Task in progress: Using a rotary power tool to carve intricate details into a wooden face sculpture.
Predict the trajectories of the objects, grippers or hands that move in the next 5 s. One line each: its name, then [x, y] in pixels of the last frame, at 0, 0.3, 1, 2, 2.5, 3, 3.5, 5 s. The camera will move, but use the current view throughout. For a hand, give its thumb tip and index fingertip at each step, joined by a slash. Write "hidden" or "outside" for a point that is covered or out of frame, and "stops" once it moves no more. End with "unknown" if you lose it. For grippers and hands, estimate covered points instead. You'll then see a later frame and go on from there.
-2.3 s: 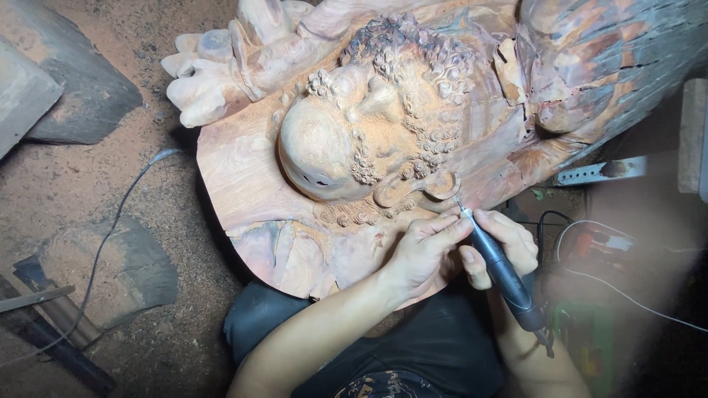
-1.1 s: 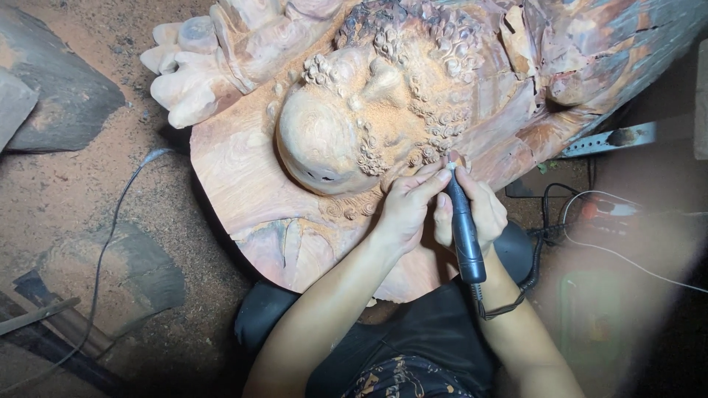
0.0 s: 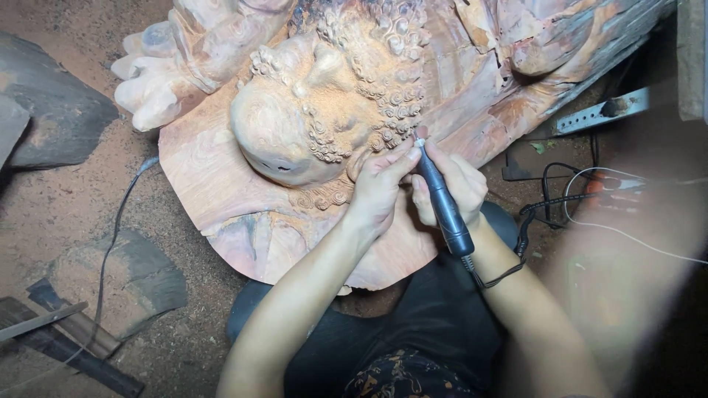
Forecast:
left hand: [422, 151]/[430, 148] [423, 149]/[433, 150] [421, 151]/[430, 150] [421, 145]/[430, 146] [420, 154]/[429, 149] [422, 146]/[431, 146] [420, 148]/[427, 146] [430, 148]/[436, 162]
right hand: [415, 178]/[425, 145] [415, 174]/[423, 140] [413, 174]/[420, 141] [410, 178]/[416, 143] [410, 183]/[417, 145] [408, 174]/[418, 141] [407, 177]/[415, 143] [424, 198]/[428, 168]

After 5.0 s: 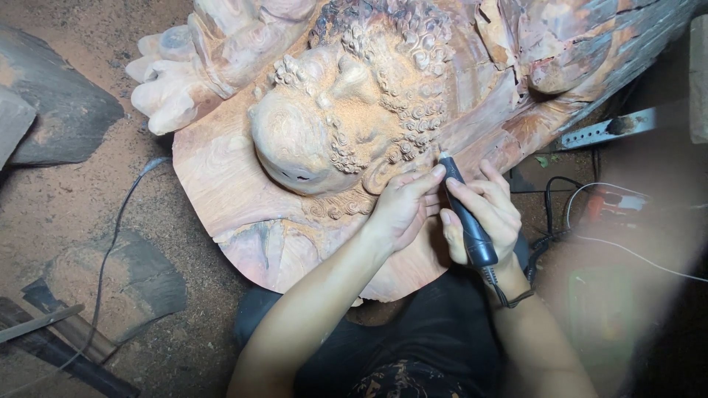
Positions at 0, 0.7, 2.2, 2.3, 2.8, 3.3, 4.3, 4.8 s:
dark blue rotary carving tool: [466, 211] [455, 207] [457, 208] [456, 209] [457, 208] [459, 208] [456, 216] [451, 214]
left hand: [451, 163]/[456, 177] [439, 157]/[447, 168] [442, 157]/[443, 166] [441, 157]/[442, 167] [440, 156]/[440, 168] [441, 153]/[443, 165] [439, 174]/[443, 178] [436, 172]/[439, 177]
right hand: [444, 213]/[449, 183] [434, 201]/[435, 177] [434, 204]/[433, 181] [434, 203]/[434, 180] [433, 204]/[433, 179] [435, 203]/[436, 179] [434, 213]/[436, 190] [430, 212]/[431, 188]

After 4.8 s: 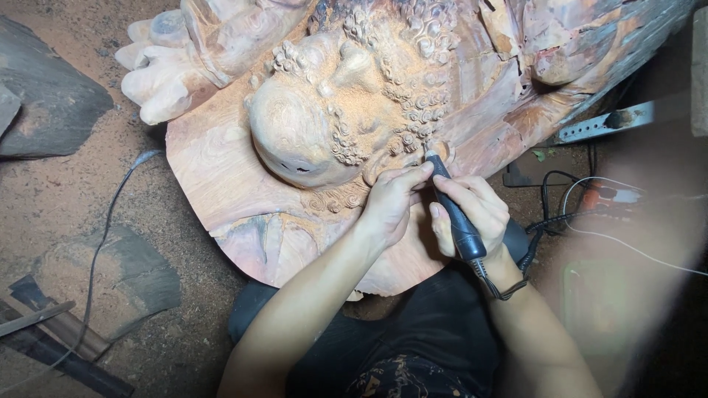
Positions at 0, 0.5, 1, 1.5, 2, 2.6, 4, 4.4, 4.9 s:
dark blue rotary carving tool: [454, 207] [492, 269] [513, 285] [512, 260] [502, 265] [486, 262] [505, 264] [567, 189] [562, 101]
left hand: [437, 165]/[440, 170] [465, 224]/[473, 221] [477, 243]/[489, 242] [459, 217]/[473, 216] [446, 217]/[464, 206] [451, 214]/[469, 213] [462, 217]/[477, 219] [494, 156]/[508, 147] [476, 78]/[485, 72]
right hand: [433, 205]/[434, 181] [478, 283]/[481, 245] [491, 286]/[493, 243] [468, 242]/[471, 209] [455, 247]/[454, 212] [446, 240]/[443, 210] [458, 241]/[453, 212] [516, 160]/[517, 132] [490, 68]/[493, 55]

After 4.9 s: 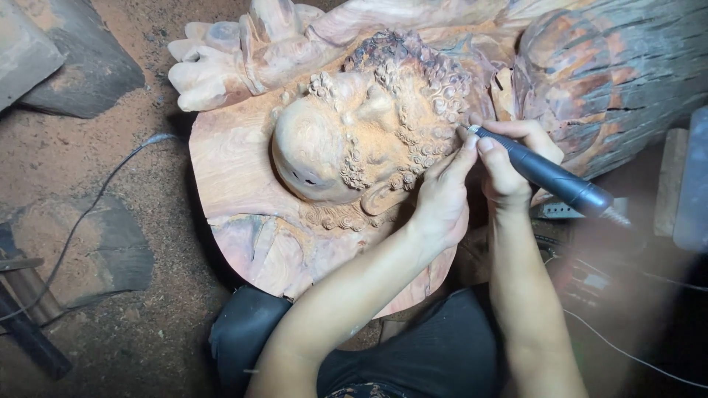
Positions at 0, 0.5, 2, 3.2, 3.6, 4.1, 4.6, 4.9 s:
dark blue rotary carving tool: [541, 171] [523, 163] [520, 175] [520, 182] [520, 168] [515, 169] [504, 191] [481, 189]
left hand: [474, 136]/[483, 133] [457, 132]/[468, 128] [459, 133]/[467, 132] [472, 138]/[481, 139] [461, 133]/[472, 132] [457, 131]/[467, 128] [464, 139]/[469, 138] [450, 135]/[458, 141]
right hand: [487, 130]/[492, 121] [469, 124]/[475, 115] [478, 128]/[481, 122] [485, 142]/[491, 137] [475, 125]/[479, 119] [474, 125]/[477, 121] [476, 146]/[483, 137] [461, 137]/[470, 133]

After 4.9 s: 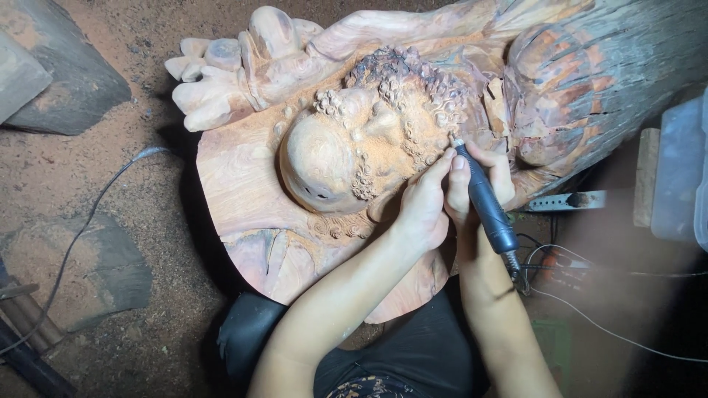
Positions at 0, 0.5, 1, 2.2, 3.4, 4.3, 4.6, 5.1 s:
dark blue rotary carving tool: [483, 198] [480, 198] [490, 199] [502, 190] [487, 199] [516, 179] [511, 183] [505, 191]
left hand: [453, 149]/[460, 153] [448, 146]/[457, 154] [454, 149]/[457, 153] [461, 151]/[465, 152] [456, 149]/[461, 153] [478, 141]/[481, 141] [473, 145]/[473, 142] [468, 149]/[470, 145]
right hand: [464, 152]/[471, 146] [460, 151]/[468, 143] [467, 154]/[473, 147] [476, 154]/[478, 147] [471, 153]/[473, 149] [489, 140]/[486, 133] [485, 143]/[483, 137] [489, 150]/[482, 149]

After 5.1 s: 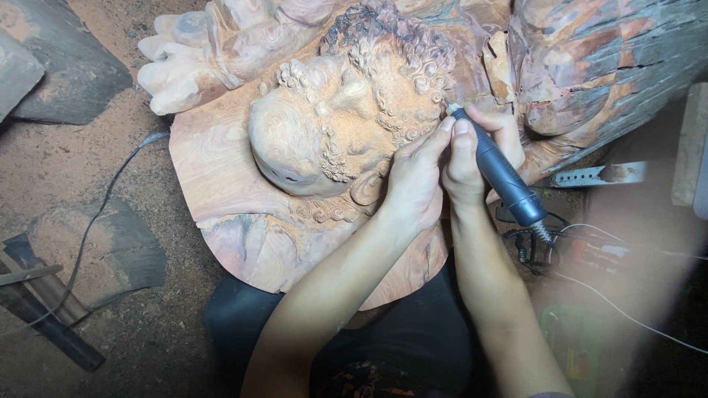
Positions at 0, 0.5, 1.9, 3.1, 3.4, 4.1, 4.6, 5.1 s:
dark blue rotary carving tool: [498, 168] [489, 176] [549, 96] [545, 107] [546, 116] [530, 148] [530, 125] [531, 138]
left hand: [456, 120]/[460, 115] [448, 127]/[454, 123] [456, 104]/[462, 91] [461, 107]/[465, 93] [466, 100]/[470, 94] [470, 114]/[471, 104] [475, 102]/[482, 101] [476, 107]/[479, 103]
right hand: [475, 120]/[469, 119] [465, 124]/[462, 121] [468, 87]/[471, 86] [475, 91]/[473, 88] [479, 90]/[479, 83] [479, 107]/[482, 99] [482, 96]/[482, 90] [479, 106]/[482, 100]

